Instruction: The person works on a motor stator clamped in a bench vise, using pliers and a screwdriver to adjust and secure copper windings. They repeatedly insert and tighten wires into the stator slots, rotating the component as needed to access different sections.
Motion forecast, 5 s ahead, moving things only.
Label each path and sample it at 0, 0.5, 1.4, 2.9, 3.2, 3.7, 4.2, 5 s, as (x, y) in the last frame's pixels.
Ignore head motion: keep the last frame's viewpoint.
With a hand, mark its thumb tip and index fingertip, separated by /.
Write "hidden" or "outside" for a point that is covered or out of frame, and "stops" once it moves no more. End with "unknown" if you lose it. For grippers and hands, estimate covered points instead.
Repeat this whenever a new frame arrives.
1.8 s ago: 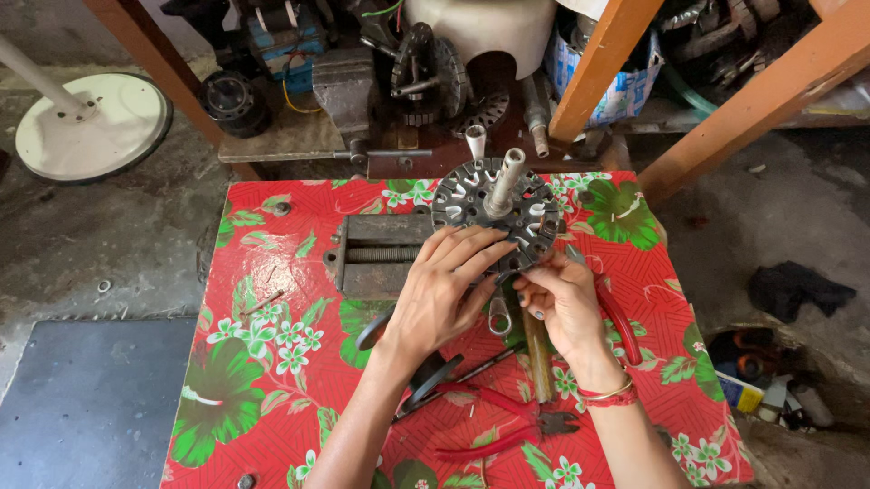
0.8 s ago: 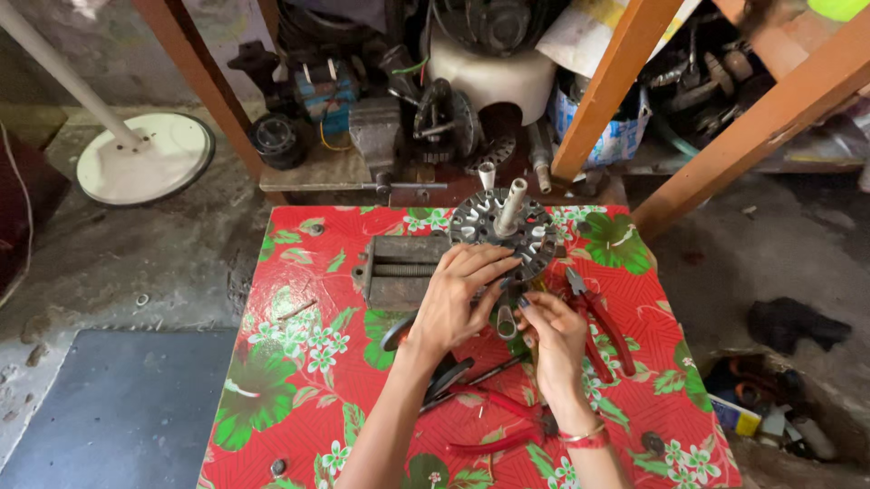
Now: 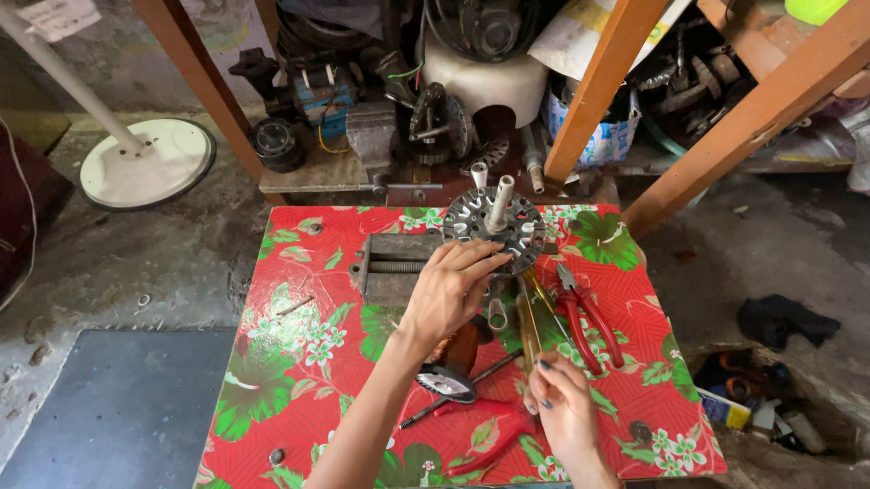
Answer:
spool of copper wire: (455, 356) (491, 354) stops
thin copper wire strand: (534, 350) (598, 355) (534, 303) (495, 286) (501, 279) (509, 268) (514, 252) (521, 281)
left hand: (487, 276)/(506, 254) (487, 278)/(504, 257) (489, 281)/(507, 255) (480, 285)/(508, 252) (487, 296)/(511, 253) (500, 286)/(511, 253) stops
right hand: (546, 362)/(534, 356) (622, 377)/(606, 365) (561, 351)/(546, 304) (497, 295)/(496, 288) (510, 283)/(504, 275) (523, 276)/(511, 270) (534, 264)/(516, 254) (530, 292)/(530, 280)

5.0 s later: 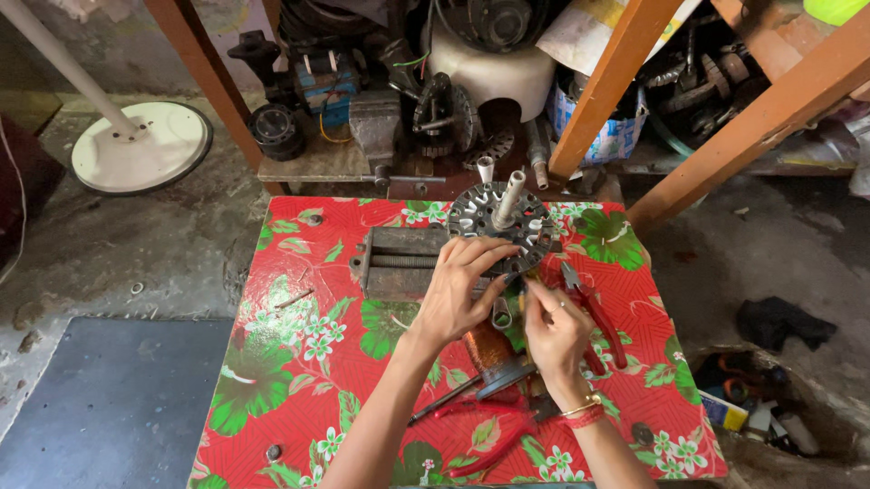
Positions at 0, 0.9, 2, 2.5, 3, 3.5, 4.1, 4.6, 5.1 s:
spool of copper wire: (491, 352) (491, 352) (474, 358) (479, 370) (480, 348) (474, 365) (479, 350) stops
thin copper wire strand: (523, 278) (508, 278) (522, 231) (556, 219) (523, 290) (518, 301) (514, 323) (502, 313) (501, 296)
right hand: (532, 290)/(532, 277) (521, 285)/(511, 278) (597, 224)/(525, 228) (601, 223)/(567, 215) (531, 296)/(525, 291) (521, 315)/(523, 317) (540, 359)/(523, 327) (509, 343)/(506, 318) (519, 299)/(504, 296)

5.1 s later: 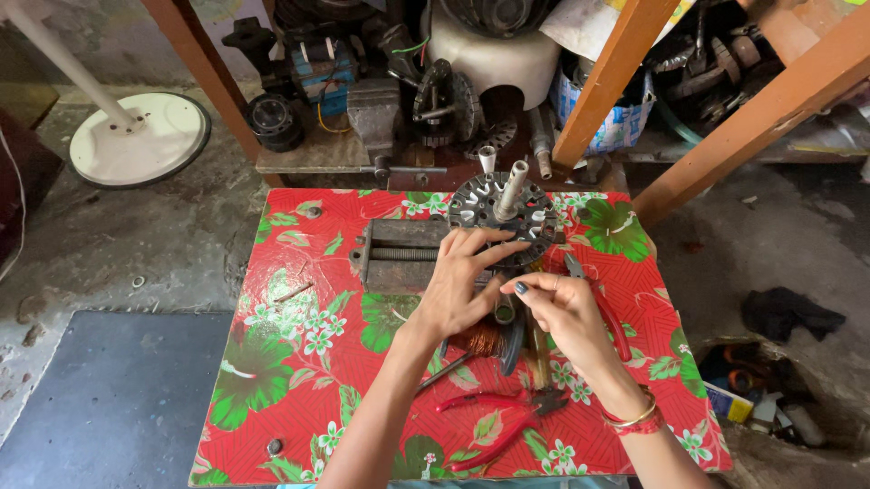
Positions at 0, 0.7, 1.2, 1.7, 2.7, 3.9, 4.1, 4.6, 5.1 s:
thin copper wire strand: (503, 288) (505, 271) (502, 281) (499, 302) (495, 303) (507, 232) (512, 229) (537, 253) (527, 270)
left hand: (497, 282)/(523, 242) (497, 274)/(517, 242) (503, 273)/(515, 242) (494, 285)/(515, 240) (499, 283)/(516, 241) (505, 273)/(498, 223) (503, 275)/(502, 230) (503, 275)/(515, 240) (503, 276)/(515, 241)
right hand: (521, 291)/(506, 289) (530, 277)/(508, 274) (534, 298)/(509, 285) (525, 322)/(502, 302) (518, 329)/(498, 307) (532, 262)/(510, 236) (531, 261)/(512, 230) (556, 279)/(542, 254) (539, 294)/(530, 269)

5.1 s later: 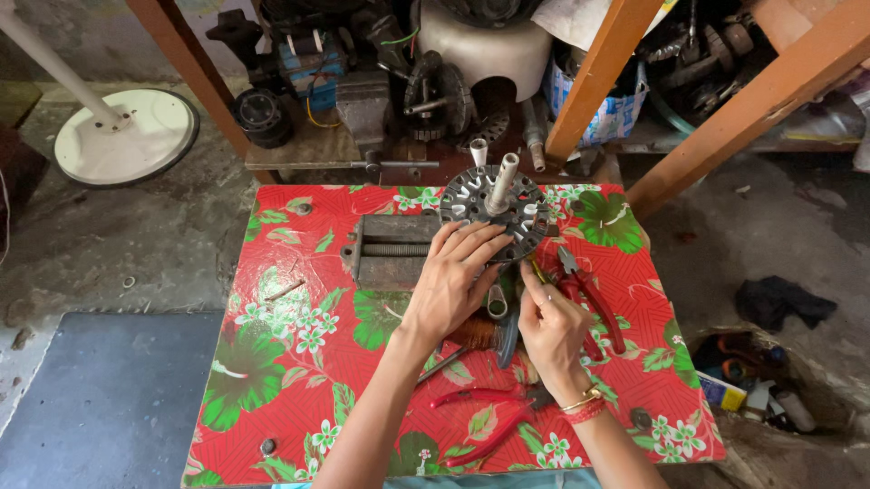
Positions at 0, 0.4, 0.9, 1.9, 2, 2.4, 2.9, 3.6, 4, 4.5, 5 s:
thin copper wire strand: (521, 264) (515, 266) (503, 270) (497, 266) (497, 263) (503, 261) (512, 251) (521, 256) (512, 257) (501, 265) (505, 281)
left hand: (496, 270)/(508, 235) (492, 273)/(509, 240) (492, 276)/(514, 236) (499, 273)/(511, 231) (496, 270)/(512, 231) (498, 260)/(510, 231) (498, 247)/(507, 228) (502, 231)/(494, 220) (497, 232)/(494, 217) (490, 237)/(499, 219) (480, 264)/(498, 226)
right hand: (533, 288)/(524, 263) (525, 286)/(516, 266) (508, 291)/(502, 268) (526, 281)/(502, 267) (526, 278)/(502, 266) (531, 273)/(506, 263) (530, 270)/(515, 254) (540, 277)/(533, 259) (524, 281)/(519, 262) (518, 289)/(507, 267) (518, 296)/(507, 283)

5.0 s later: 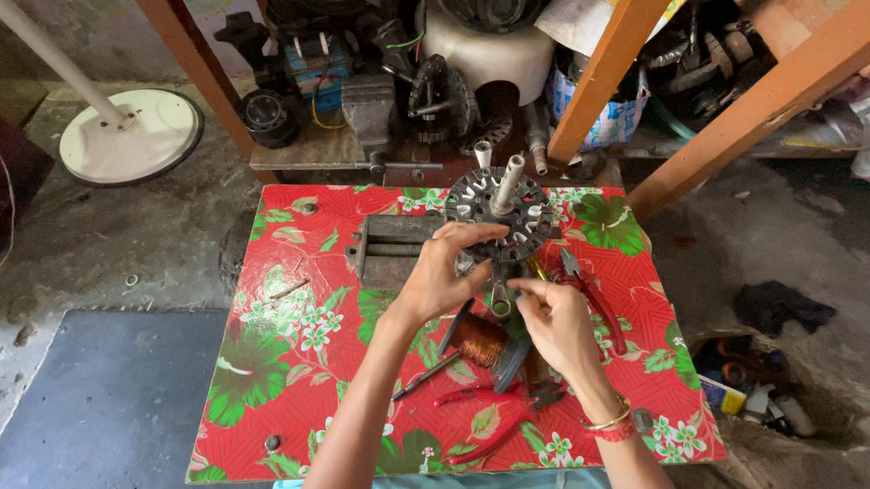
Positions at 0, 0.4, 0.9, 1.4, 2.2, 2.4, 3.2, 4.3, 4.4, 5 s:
thin copper wire strand: (507, 283) (495, 269) (498, 256) (498, 260) (497, 265) (492, 267) (547, 245) (513, 235) (514, 235) (521, 243)
left hand: (483, 265)/(501, 227) (484, 260)/(503, 226) (491, 267)/(501, 227) (491, 254)/(501, 232) (490, 253)/(501, 232) (488, 250)/(501, 233) (500, 249)/(502, 235) (502, 237)/(501, 228) stops
right hand: (519, 297)/(509, 284) (506, 294)/(498, 269) (525, 272)/(501, 256) (514, 275)/(498, 261) (508, 281)/(499, 261) (504, 278)/(496, 262) (650, 236)/(609, 251) (581, 273)/(595, 229) (557, 262)/(555, 229) (536, 253)/(538, 248)

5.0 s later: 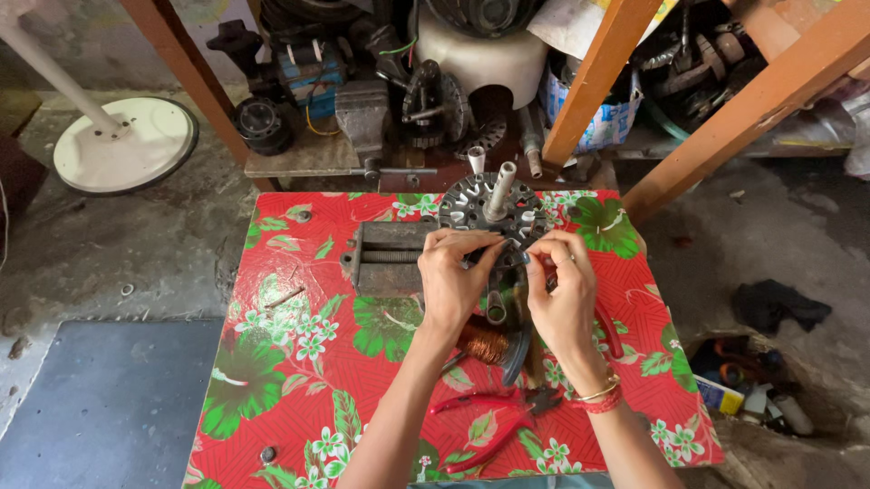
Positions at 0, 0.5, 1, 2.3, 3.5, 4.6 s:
thin copper wire strand: (517, 247) (519, 249) (518, 247) (515, 262) (502, 270) (525, 269)
left hand: (498, 245)/(496, 236) (497, 247)/(495, 237) (499, 245)/(496, 235) (501, 242)/(496, 235) (498, 242)/(493, 234) (499, 275)/(502, 243)
right hand: (531, 257)/(534, 252) (533, 260)/(532, 255) (532, 257)/(534, 253) (526, 280)/(525, 268) (515, 285)/(505, 271) (538, 288)/(532, 271)

